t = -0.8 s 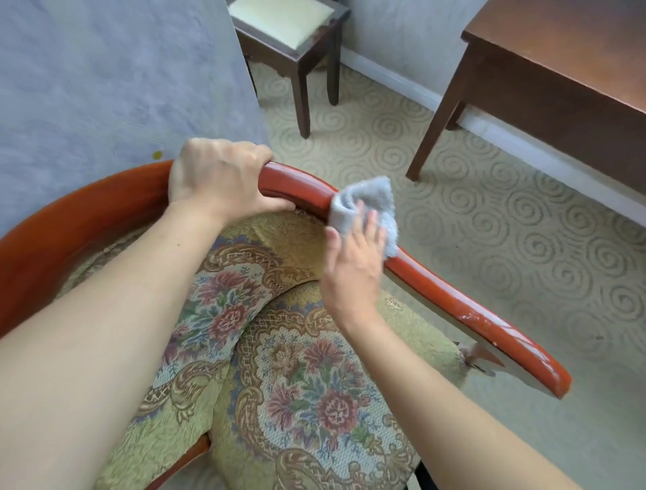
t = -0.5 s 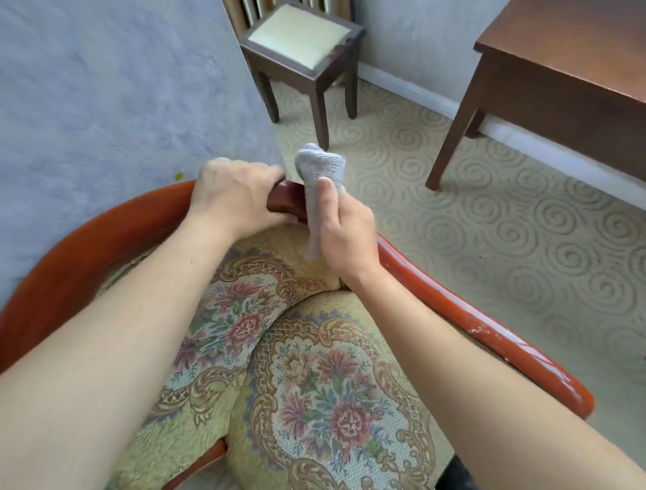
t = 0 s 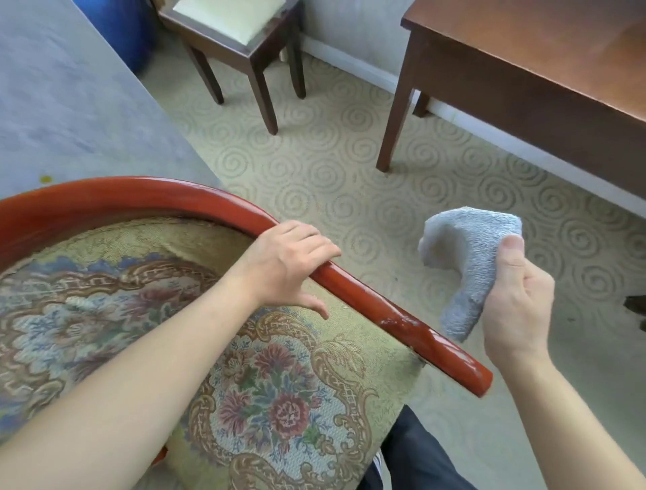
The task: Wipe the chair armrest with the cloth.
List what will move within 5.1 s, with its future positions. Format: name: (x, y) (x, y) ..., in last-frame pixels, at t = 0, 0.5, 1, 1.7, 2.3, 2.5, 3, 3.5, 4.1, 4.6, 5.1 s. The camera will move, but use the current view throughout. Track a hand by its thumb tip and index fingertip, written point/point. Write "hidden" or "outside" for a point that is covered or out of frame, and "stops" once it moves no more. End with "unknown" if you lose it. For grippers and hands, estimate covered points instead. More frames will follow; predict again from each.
small grey cloth: (470, 253) (507, 371) (430, 328) (420, 322) (437, 332) (401, 311) (454, 351) (442, 336) (414, 319) (409, 319) (413, 316)
left hand: (332, 315)/(329, 250) (376, 330)/(348, 285) (378, 325)/(348, 282) (375, 319)/(350, 279) (376, 324)/(348, 282) (369, 314)/(353, 277) (377, 323)/(346, 281) (380, 328)/(346, 284) (379, 327)/(347, 282) (377, 324)/(347, 283) (375, 309)/(345, 288)
right hand: (508, 236)/(495, 289) (534, 383)/(501, 415) (393, 340)/(413, 313) (388, 335)/(397, 300) (406, 344)/(417, 315) (357, 311)/(370, 280) (438, 343)/(452, 314) (461, 341)/(444, 349) (426, 327)/(424, 336) (396, 313)/(413, 333) (374, 300)/(380, 282)

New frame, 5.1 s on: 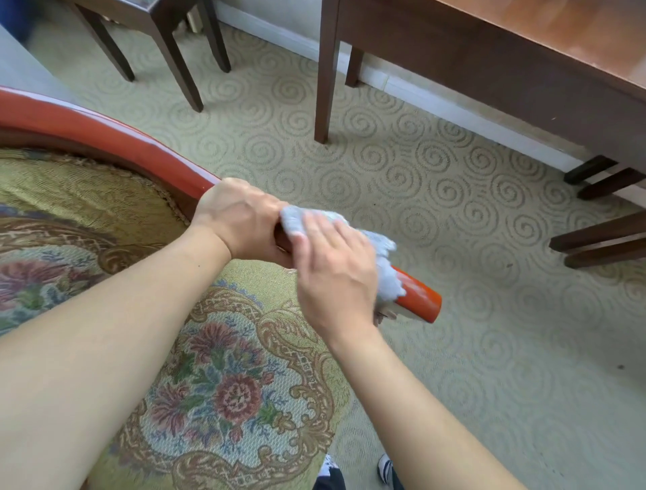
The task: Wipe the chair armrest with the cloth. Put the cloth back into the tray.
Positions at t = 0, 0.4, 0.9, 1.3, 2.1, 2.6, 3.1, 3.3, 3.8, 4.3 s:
small grey cloth: (351, 245) (370, 260) (442, 298) outside hidden outside outside outside outside outside
left hand: (309, 244)/(274, 229) (314, 269)/(276, 226) (376, 287)/(335, 242) outside unknown
right hand: (303, 229)/(311, 216) (347, 271)/(363, 239) (444, 295)/(446, 322) outside unknown

